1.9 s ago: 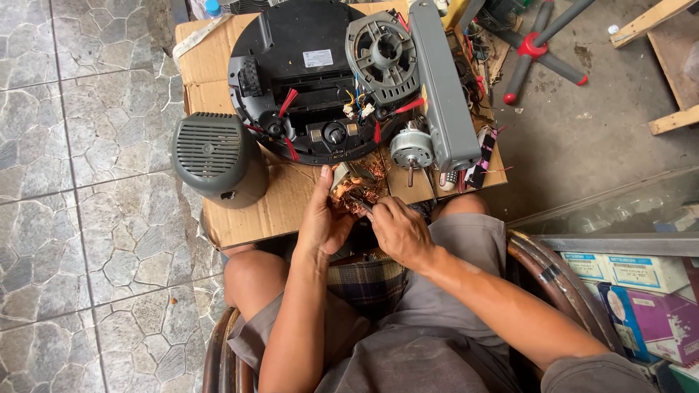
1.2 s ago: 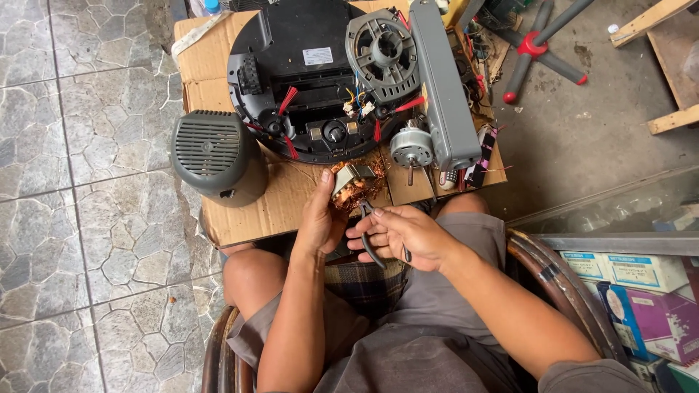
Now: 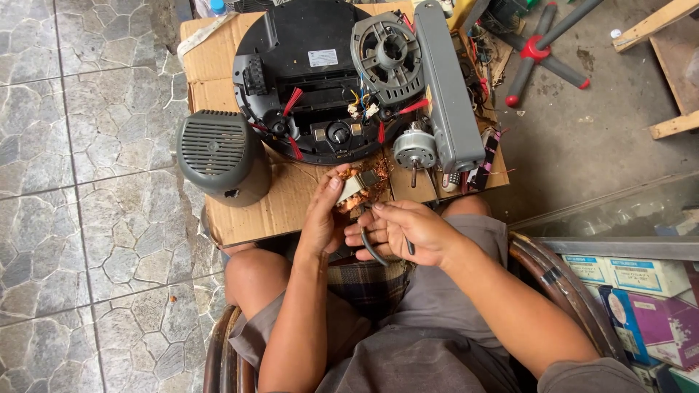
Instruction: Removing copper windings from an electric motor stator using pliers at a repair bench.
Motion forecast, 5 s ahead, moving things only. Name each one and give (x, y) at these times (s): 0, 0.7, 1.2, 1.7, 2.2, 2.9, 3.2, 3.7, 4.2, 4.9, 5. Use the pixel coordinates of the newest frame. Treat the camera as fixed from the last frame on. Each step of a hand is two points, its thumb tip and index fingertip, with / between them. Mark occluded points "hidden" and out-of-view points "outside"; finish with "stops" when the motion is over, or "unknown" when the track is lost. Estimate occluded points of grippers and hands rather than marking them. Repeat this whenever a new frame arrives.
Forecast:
motor stator with copper windings: (351, 190) (351, 198) (353, 177) (338, 182) (341, 190) (343, 188) (342, 191) (335, 196) (338, 198) (309, 185) (312, 186)
dark-handled cutting pliers: (374, 228) (374, 177) (390, 176) (382, 203) (377, 227) (373, 224) (372, 225) (364, 219) (362, 217) (392, 221) (391, 219)
left hand: (336, 182)/(345, 167) (329, 179)/(341, 176) (346, 189)/(343, 162) (338, 197)/(340, 166) (316, 175)/(334, 162) (335, 186)/(346, 179) (337, 190)/(336, 178) (336, 186)/(344, 179) (328, 172)/(344, 172) (296, 171)/(303, 164) (299, 172)/(306, 165)
right hand: (373, 207)/(359, 223) (365, 211)/(380, 198) (362, 190)/(387, 201) (361, 224)/(380, 226) (381, 238)/(363, 240) (386, 216)/(354, 223) (377, 211)/(362, 226) (363, 219)/(366, 237) (360, 225)/(369, 230) (389, 212)/(386, 229) (383, 216)/(382, 230)

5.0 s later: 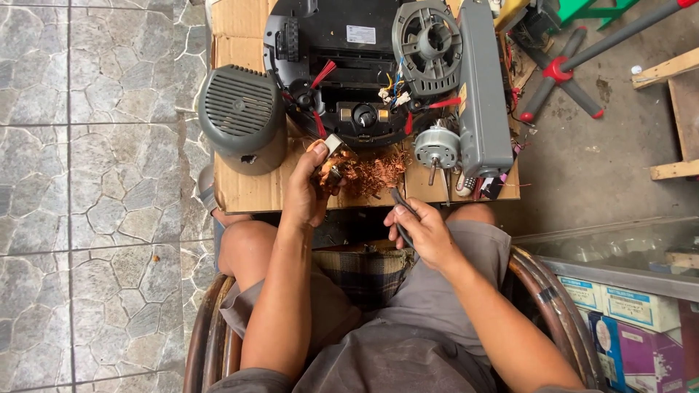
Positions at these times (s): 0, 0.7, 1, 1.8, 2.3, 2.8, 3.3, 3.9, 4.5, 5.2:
motor stator with copper windings: (332, 164) (332, 164) (332, 165) (339, 167) (342, 169) (357, 176) (355, 173) (347, 171) (342, 167) (342, 166)
dark-handled cutting pliers: (404, 212) (378, 203) (384, 203) (398, 205) (380, 211) (386, 213) (380, 214) (374, 198) (379, 206) (385, 203)
left hand: (322, 147)/(328, 141) (322, 142)/(329, 141) (327, 144)/(331, 143) (336, 145)/(343, 144) (344, 150)/(348, 150) (370, 168)/(361, 162) (366, 162)/(358, 159) (341, 148)/(352, 155) (335, 144)/(351, 150) (323, 143)/(349, 148)
right hand: (397, 207)/(393, 221) (373, 190)/(367, 205) (383, 201)/(369, 204) (412, 210)/(381, 208) (399, 216)/(365, 215) (393, 206)/(366, 213) (377, 199)/(363, 213) (381, 210)/(370, 217) (386, 229)/(370, 217) (410, 225)/(368, 208)

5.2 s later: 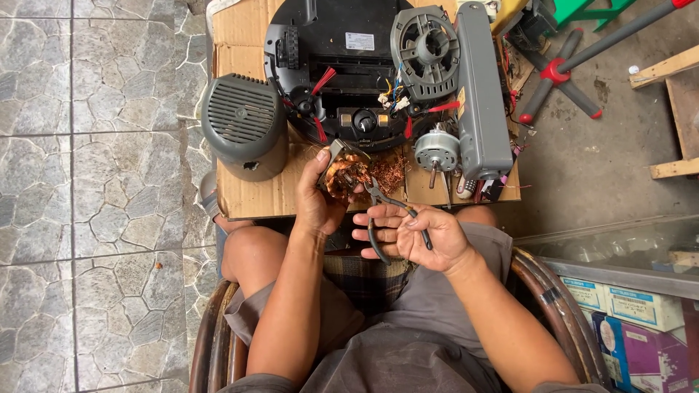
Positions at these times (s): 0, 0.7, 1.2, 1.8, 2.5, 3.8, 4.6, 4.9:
motor stator with copper windings: (344, 171) (347, 176) (348, 176) (349, 177) (356, 177) (363, 183) (368, 181) (370, 183)
dark-handled cutting pliers: (387, 207) (386, 212) (384, 208) (386, 217) (393, 212) (399, 221) stops
left hand: (324, 149)/(350, 154) (334, 169)/(350, 162) (340, 162)/(348, 160) (339, 171)/(356, 154) (350, 175)/(364, 153) (347, 171)/(368, 164) (362, 185)/(382, 159) (361, 180)/(380, 159)
right hand: (412, 229)/(370, 213) (400, 209)/(380, 224) (386, 219)/(389, 225) (401, 218)/(368, 223) (391, 212)/(381, 230) (404, 226)/(382, 228) (413, 210)/(410, 236) (409, 213)/(409, 239)

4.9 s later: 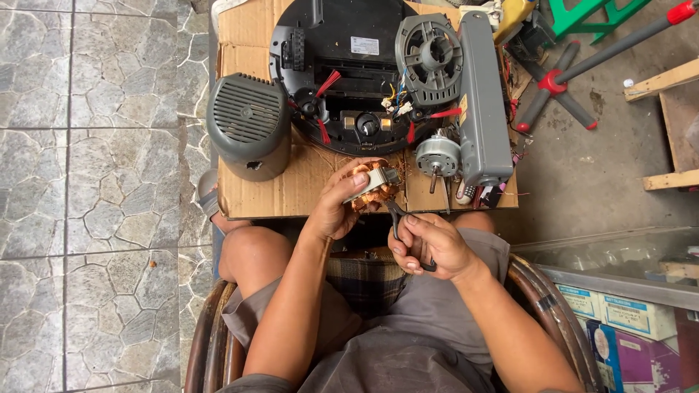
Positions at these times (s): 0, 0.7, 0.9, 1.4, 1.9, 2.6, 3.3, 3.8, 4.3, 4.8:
motor stator with copper windings: (371, 186) (363, 192) (364, 196) (362, 184) (359, 185) (356, 186) (358, 179) (359, 177) (355, 179) (352, 176)
left hand: (364, 182)/(382, 162) (353, 169)/(369, 178) (355, 170)/(374, 184) (350, 164)/(367, 172) (369, 183)/(376, 170) (352, 163)/(361, 168) (363, 177)/(363, 165) (375, 180)/(374, 155) (352, 178)/(361, 158) (339, 165)/(353, 151)
right hand: (409, 216)/(409, 242) (398, 226)/(399, 246) (399, 238)/(408, 249) (393, 224)/(383, 236) (395, 212)/(378, 233) (389, 221)/(395, 234) (393, 220)/(394, 240) (390, 220)/(389, 238) (408, 232)/(397, 242) (409, 226)/(394, 230)

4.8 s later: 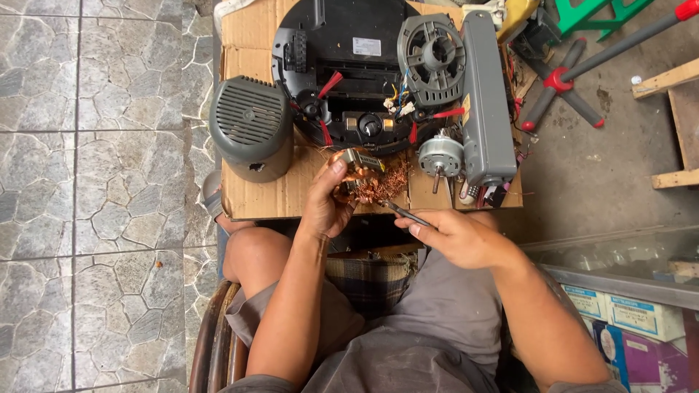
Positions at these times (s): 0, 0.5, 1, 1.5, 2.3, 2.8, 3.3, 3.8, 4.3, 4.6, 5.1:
dark-handled cutting pliers: (410, 216) (410, 206) (404, 212) (402, 216) (388, 211) (387, 213) (394, 215) (393, 214) (386, 210) stops
left hand: (342, 164)/(356, 151) (350, 167)/(351, 153) (380, 185)/(373, 162) (379, 182)/(378, 164) (346, 139)/(360, 154) (353, 135)/(371, 160) (351, 157)/(362, 167) (366, 165)/(370, 173) (338, 138)/(351, 148) (340, 135)/(355, 154) (331, 141)/(351, 156)
right hand: (412, 225)/(397, 230) (413, 210)/(396, 218) (400, 212)/(396, 229) (396, 208)/(389, 232) (386, 216)/(397, 222) (390, 223)/(399, 219) (390, 212)/(376, 221) (394, 207)/(388, 228) (383, 218)/(395, 221) (384, 216)/(397, 216) (385, 209)/(397, 206)

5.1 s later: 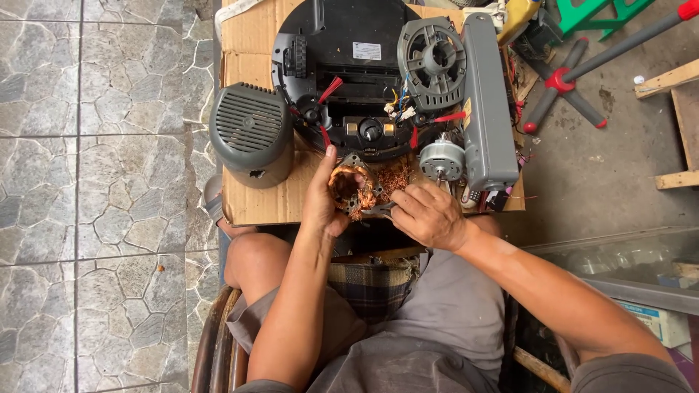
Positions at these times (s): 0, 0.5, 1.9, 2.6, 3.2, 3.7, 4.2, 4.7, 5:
motor stator with copper windings: (349, 184) (354, 185) (322, 172) (343, 177) (339, 176) (335, 174) (336, 176) (344, 176) (362, 180)
dark-handled cutting pliers: (384, 213) (392, 208) (355, 217) (378, 227) (380, 219) (372, 214) (398, 227) (410, 215) (415, 187)
left hand: (332, 147)/(353, 160) (328, 147)/(356, 163) (300, 152)/(313, 167) (320, 147)/(342, 155) (341, 156)/(340, 177) (329, 149)/(333, 175) (321, 146)/(331, 166) (300, 149)/(343, 162) (338, 160)/(353, 165)
right hand: (387, 215)/(399, 211) (390, 217)/(405, 213) (356, 204)/(338, 210) (387, 231)/(363, 233) (384, 213)/(368, 224) (378, 224)/(369, 233) (402, 225)/(385, 234) (409, 220)/(393, 222) (391, 205)/(396, 191)

